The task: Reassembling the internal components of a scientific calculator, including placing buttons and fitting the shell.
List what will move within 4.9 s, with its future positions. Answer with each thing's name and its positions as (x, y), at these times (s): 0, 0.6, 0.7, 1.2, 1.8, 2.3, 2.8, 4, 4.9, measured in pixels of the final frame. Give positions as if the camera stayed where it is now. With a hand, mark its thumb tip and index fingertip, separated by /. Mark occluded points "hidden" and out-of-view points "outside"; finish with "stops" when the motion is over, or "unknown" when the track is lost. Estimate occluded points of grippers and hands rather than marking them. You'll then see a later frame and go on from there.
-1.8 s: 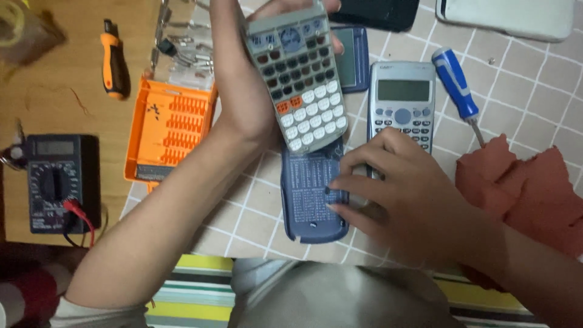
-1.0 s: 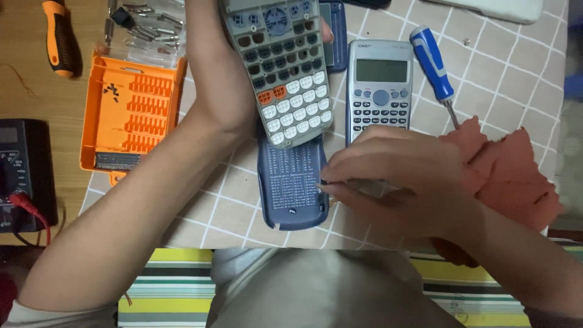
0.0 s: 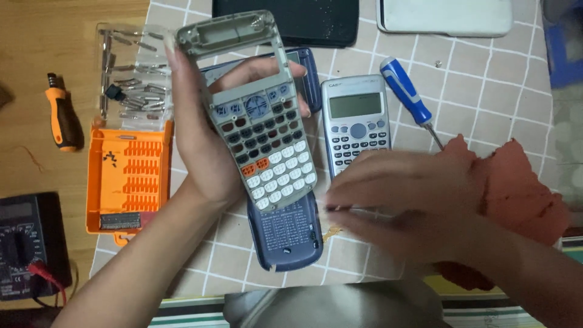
gray calculator front shell with keys: (258, 114) (260, 103) (264, 107) (273, 111) (267, 125) (272, 128) (280, 142) (226, 95) (239, 105)
small black calculator button: (329, 209) (404, 82) (406, 81) (404, 77) (409, 73) (415, 74) hidden hidden hidden
small black calculator button: (287, 250) (287, 250) (287, 250) (287, 250) (287, 250) (287, 250) (287, 250) (287, 250) (297, 234)
left hand: (169, 60)/(281, 73) (182, 55)/(285, 64) (184, 58)/(288, 71) (194, 58)/(303, 76) (185, 58)/(314, 84) (195, 62)/(313, 90) (210, 67)/(322, 102) (132, 49)/(259, 57) (149, 48)/(263, 65)
right hand: (333, 218)/(326, 198) (399, 84)/(412, 83) (404, 77)/(416, 79) (403, 79)/(412, 77) (408, 75)/(417, 74) (414, 70)/(428, 70) (305, 156)/(311, 146) (292, 243)/(333, 242) (298, 241)/(291, 221)

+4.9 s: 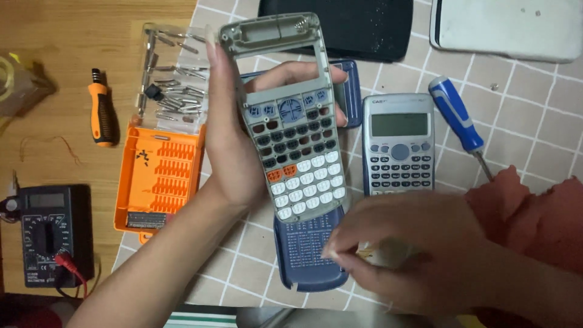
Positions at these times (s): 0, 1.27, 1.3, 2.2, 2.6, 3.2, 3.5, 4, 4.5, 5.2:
gray calculator front shell with keys: (291, 118) (317, 121) (320, 121) (340, 118) stops
small black calculator button: (326, 254) (466, 142) (456, 144) (431, 148) (433, 146) (429, 164) (428, 164) (425, 164) (425, 163) (428, 170)
left hand: (208, 52)/(323, 78) (246, 57)/(351, 85) (249, 58)/(353, 87) (297, 66)/(361, 85) (305, 70)/(359, 92) (300, 71)/(359, 96) (299, 71)/(360, 97) (295, 72)/(361, 95) (293, 72)/(360, 98) (294, 73)/(365, 99)
right hand: (334, 267)/(332, 246) (454, 144)/(476, 133) (449, 145)/(468, 136) (449, 146)/(454, 148) (450, 146)/(456, 146) (449, 167)/(451, 161) (452, 165)/(450, 158) (460, 165)/(445, 161) (451, 160)/(443, 155) (448, 168)/(443, 162)

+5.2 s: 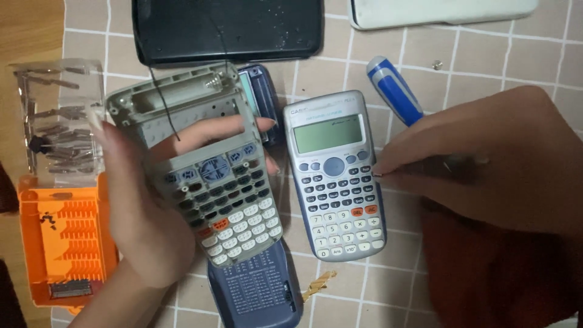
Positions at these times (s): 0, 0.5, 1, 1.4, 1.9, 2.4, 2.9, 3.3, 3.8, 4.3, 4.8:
gray calculator front shell with keys: (212, 167) (211, 168) (212, 168) (212, 170) (217, 171) (219, 172) (219, 171) (217, 170) (212, 170) (194, 172) (194, 175)
small black calculator button: (376, 175) (381, 168) (376, 179) (376, 186) (374, 192) (376, 191) (377, 195) (368, 191) (365, 180) (370, 175) (377, 177)
left hand: (107, 132)/(248, 129) (105, 127)/(246, 124) (107, 125)/(257, 125) (108, 129)/(247, 129) (128, 129)/(247, 131) (136, 131)/(247, 133) (130, 125)/(250, 132) (128, 129)/(252, 132) (109, 123)/(254, 129) (71, 123)/(227, 121) (67, 125)/(237, 127)
right hand: (388, 179)/(382, 172) (391, 168)/(385, 163) (393, 182)/(380, 170) (394, 191)/(379, 180) (389, 197)/(380, 187) (389, 193)/(384, 189) (389, 199)/(386, 193) (381, 202)/(378, 188) (386, 198)/(369, 170) (385, 187)/(373, 170) (386, 185)/(380, 171)

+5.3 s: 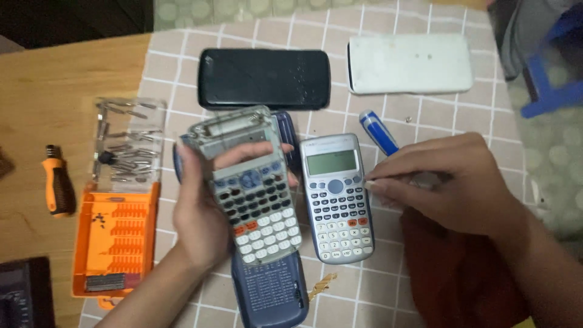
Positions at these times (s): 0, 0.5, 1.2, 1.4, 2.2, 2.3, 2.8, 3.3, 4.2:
gray calculator front shell with keys: (251, 185) (254, 200) (261, 203) (259, 201) (255, 197) (244, 196) (139, 148) (169, 161) (242, 186)
small black calculator button: (370, 179) (281, 226) hidden hidden hidden hidden hidden hidden hidden
small black calculator button: hidden hidden hidden hidden hidden hidden (272, 237) (265, 253) (308, 259)
left hand: (181, 144)/(275, 151) (186, 143)/(286, 158) (201, 143)/(286, 161) (196, 144)/(283, 159) (189, 144)/(281, 155) (177, 144)/(271, 157) (19, 129)/(168, 92) (66, 132)/(196, 116) (168, 142)/(276, 150)
right hand: (370, 190)/(369, 180) (282, 240)/(294, 228) (273, 247)/(269, 227) (281, 273)/(280, 216) (276, 276)/(271, 220) (277, 282)/(269, 216) (278, 259)/(272, 235) (276, 259)/(265, 251) (308, 273)/(305, 240)

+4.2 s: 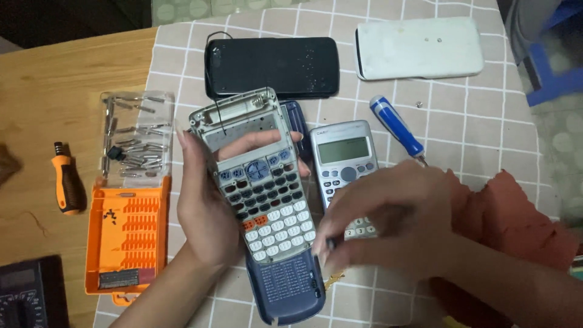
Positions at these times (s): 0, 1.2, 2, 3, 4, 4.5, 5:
gray calculator front shell with keys: (258, 175) (262, 169) (268, 161) (268, 163) (268, 159) (270, 175) (282, 186)
small black calculator button: (330, 243) (374, 175) (368, 201) (374, 163) (383, 139) (370, 162) (250, 229)
left hand: (183, 132)/(290, 138) (190, 129)/(294, 137) (217, 129)/(287, 138) (204, 131)/(290, 136) (200, 127)/(296, 130) (205, 133)/(297, 140) (211, 134)/(302, 144)
right hand: (330, 258)/(326, 224) (373, 190)/(370, 173) (372, 209)/(376, 201) (381, 164)/(389, 163) (397, 146)/(384, 131) (378, 165)/(376, 155) (258, 245)/(260, 228)

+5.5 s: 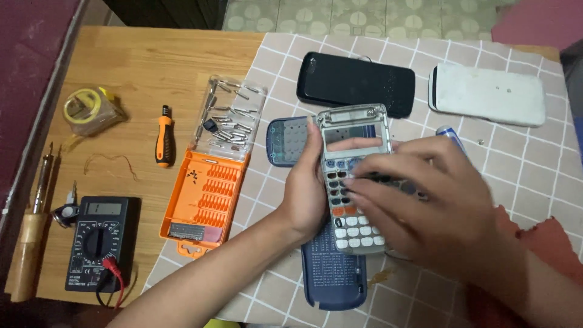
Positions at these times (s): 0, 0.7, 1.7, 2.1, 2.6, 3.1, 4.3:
gray calculator front shell with keys: (358, 178) (353, 169) (354, 172) (354, 173) (356, 173) (367, 188) (304, 140)
left hand: (307, 120)/(381, 143) (305, 119)/(376, 141) (307, 118)/(381, 142) (306, 119)/(379, 140) (306, 117)/(379, 140) (314, 132)/(395, 158) (260, 120)/(289, 110)
right hand: (353, 199)/(354, 188) (337, 222)/(344, 222) (338, 209)/(343, 199) (346, 167)/(360, 170) (327, 195)/(345, 189) (361, 248)/(359, 210) (351, 278)/(356, 248)

